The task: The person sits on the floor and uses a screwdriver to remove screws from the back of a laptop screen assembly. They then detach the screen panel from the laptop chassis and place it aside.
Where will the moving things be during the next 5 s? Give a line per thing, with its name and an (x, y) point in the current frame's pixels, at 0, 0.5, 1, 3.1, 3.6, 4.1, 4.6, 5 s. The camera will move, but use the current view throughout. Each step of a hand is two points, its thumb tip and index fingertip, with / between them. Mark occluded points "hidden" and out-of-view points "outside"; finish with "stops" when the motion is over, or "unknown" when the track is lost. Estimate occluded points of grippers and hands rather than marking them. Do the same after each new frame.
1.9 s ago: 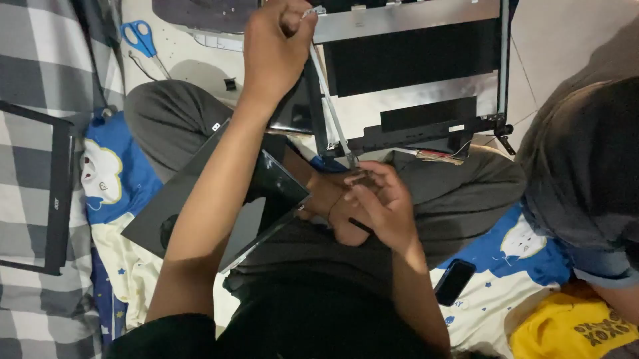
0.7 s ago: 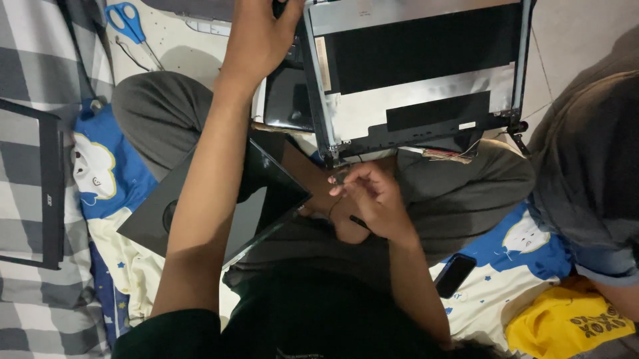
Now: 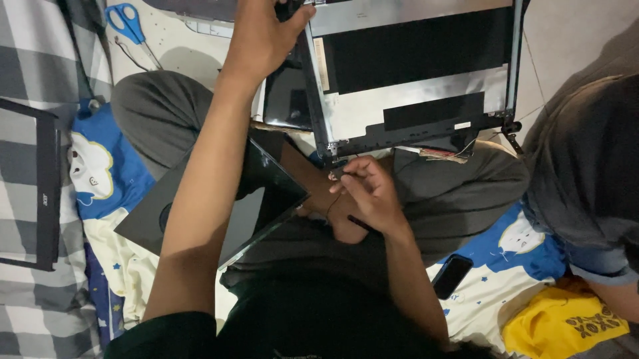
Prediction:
left hand: (310, 8)/outside (310, 11)/outside (311, 10)/outside (306, 11)/outside (309, 12)/(300, 2) (310, 10)/outside stops
right hand: (344, 179)/(344, 173) (342, 179)/(345, 152) (335, 180)/(335, 154) (333, 154)/(319, 174) (340, 174)/(344, 169) (337, 177)/(333, 169) (331, 173)/(332, 167) (330, 173)/(330, 166)

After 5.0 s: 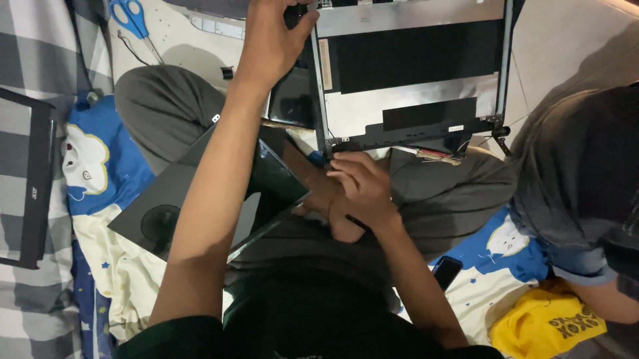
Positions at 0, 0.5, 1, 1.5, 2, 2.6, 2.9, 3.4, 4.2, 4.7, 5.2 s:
left hand: (316, 10)/outside (317, 11)/outside (319, 12)/outside (318, 14)/(315, 1) (317, 15)/outside (322, 8)/(322, 6) (325, 10)/(319, 10) (308, 10)/(319, 7) (312, 33)/(320, 10) (313, 39)/(319, 10) (315, 40)/(322, 8)
right hand: (332, 171)/(333, 164) (335, 164)/(331, 155) (340, 162)/(331, 154) (336, 164)/(342, 139) (338, 161)/(331, 150) (338, 161)/(332, 152) (339, 165)/(333, 157) (334, 172)/(332, 164) (332, 173)/(337, 169) (339, 173)/(339, 172) (329, 177)/(337, 165)

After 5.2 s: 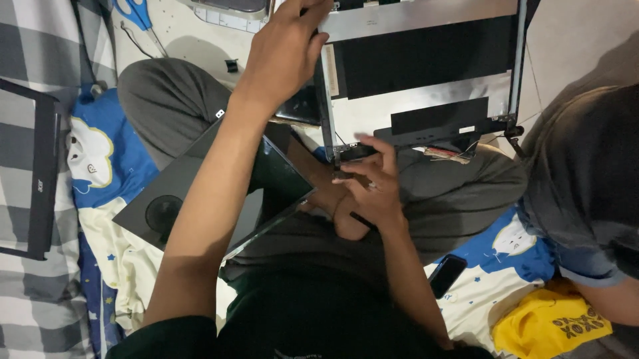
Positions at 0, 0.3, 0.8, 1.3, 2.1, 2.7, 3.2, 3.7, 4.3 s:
left hand: (323, 35)/(331, 2) (323, 35)/(330, 6) (323, 50)/(339, 28) (324, 134)/(336, 126) (322, 157)/(332, 142) (320, 134)/(325, 132) (317, 133)/(327, 127) (323, 140)/(326, 134) (326, 137)/(328, 135)
right hand: (336, 176)/(344, 165) (345, 177)/(363, 144) (367, 162)/(363, 147) (372, 165)/(358, 148) (367, 156)/(350, 148) (363, 155)/(344, 151) (358, 156)/(338, 152) (357, 155)/(344, 149) (348, 169)/(336, 161)

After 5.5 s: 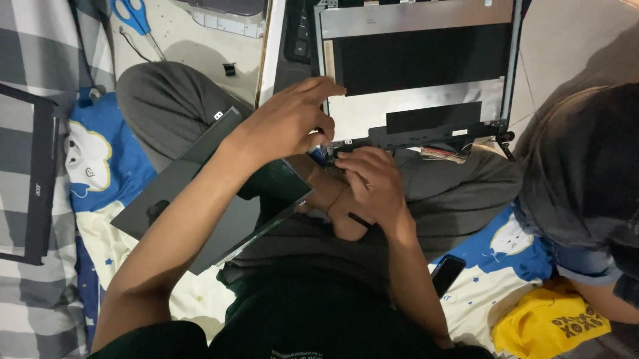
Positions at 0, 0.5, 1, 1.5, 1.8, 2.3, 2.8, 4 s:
left hand: (327, 140)/(327, 141) (325, 155)/(335, 131) (321, 160)/(325, 147) (331, 78)/(332, 42) (333, 62)/(325, 14) (329, 41)/(329, 0) (319, 12)/(309, 14) (307, 19)/(322, 16)
right hand: (346, 167)/(335, 162) (343, 173)/(335, 166) (345, 170)/(337, 166) (350, 170)/(339, 166) (350, 169)/(339, 165) (335, 170)/(325, 166) (335, 171)/(325, 167) (314, 181)/(316, 164)

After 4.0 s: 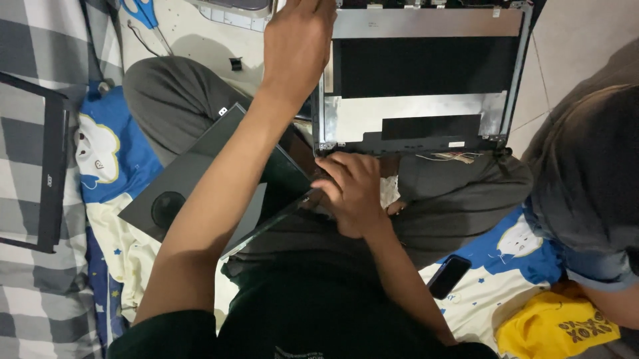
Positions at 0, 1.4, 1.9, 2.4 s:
left hand: (313, 13)/(328, 10) (323, 21)/(331, 1) (324, 18)/(326, 8) outside
right hand: (317, 178)/(319, 161) (314, 173)/(342, 135) (314, 171)/(333, 137) (317, 171)/(348, 133)

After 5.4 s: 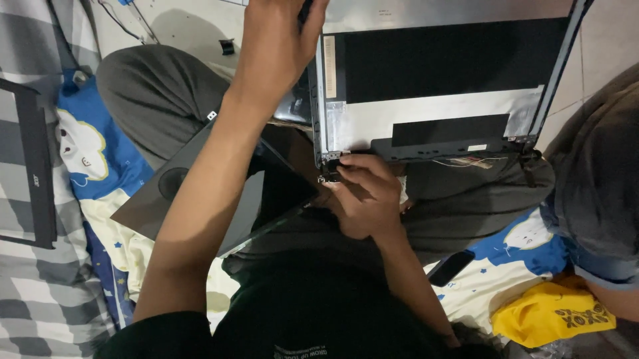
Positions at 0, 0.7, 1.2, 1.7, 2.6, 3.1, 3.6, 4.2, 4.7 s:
metal hinge bracket rail: (321, 90) (319, 91) (319, 90) (319, 90) (320, 91) (317, 96) (315, 96) (314, 73) (315, 73)
laptop lid back cover with foil lining: (437, 74) (435, 78) (434, 77) (434, 78) (434, 84) (434, 88) (430, 88) (427, 57) (427, 54)
left hand: outside outside/(311, 18) unknown
right hand: (329, 179)/(337, 169) (329, 178)/(337, 167) (314, 188)/(335, 173) (316, 181)/(332, 171) (330, 178)/(322, 182) (316, 181)/(321, 176) (334, 170)/(321, 153) (323, 28)/outside (316, 33)/outside

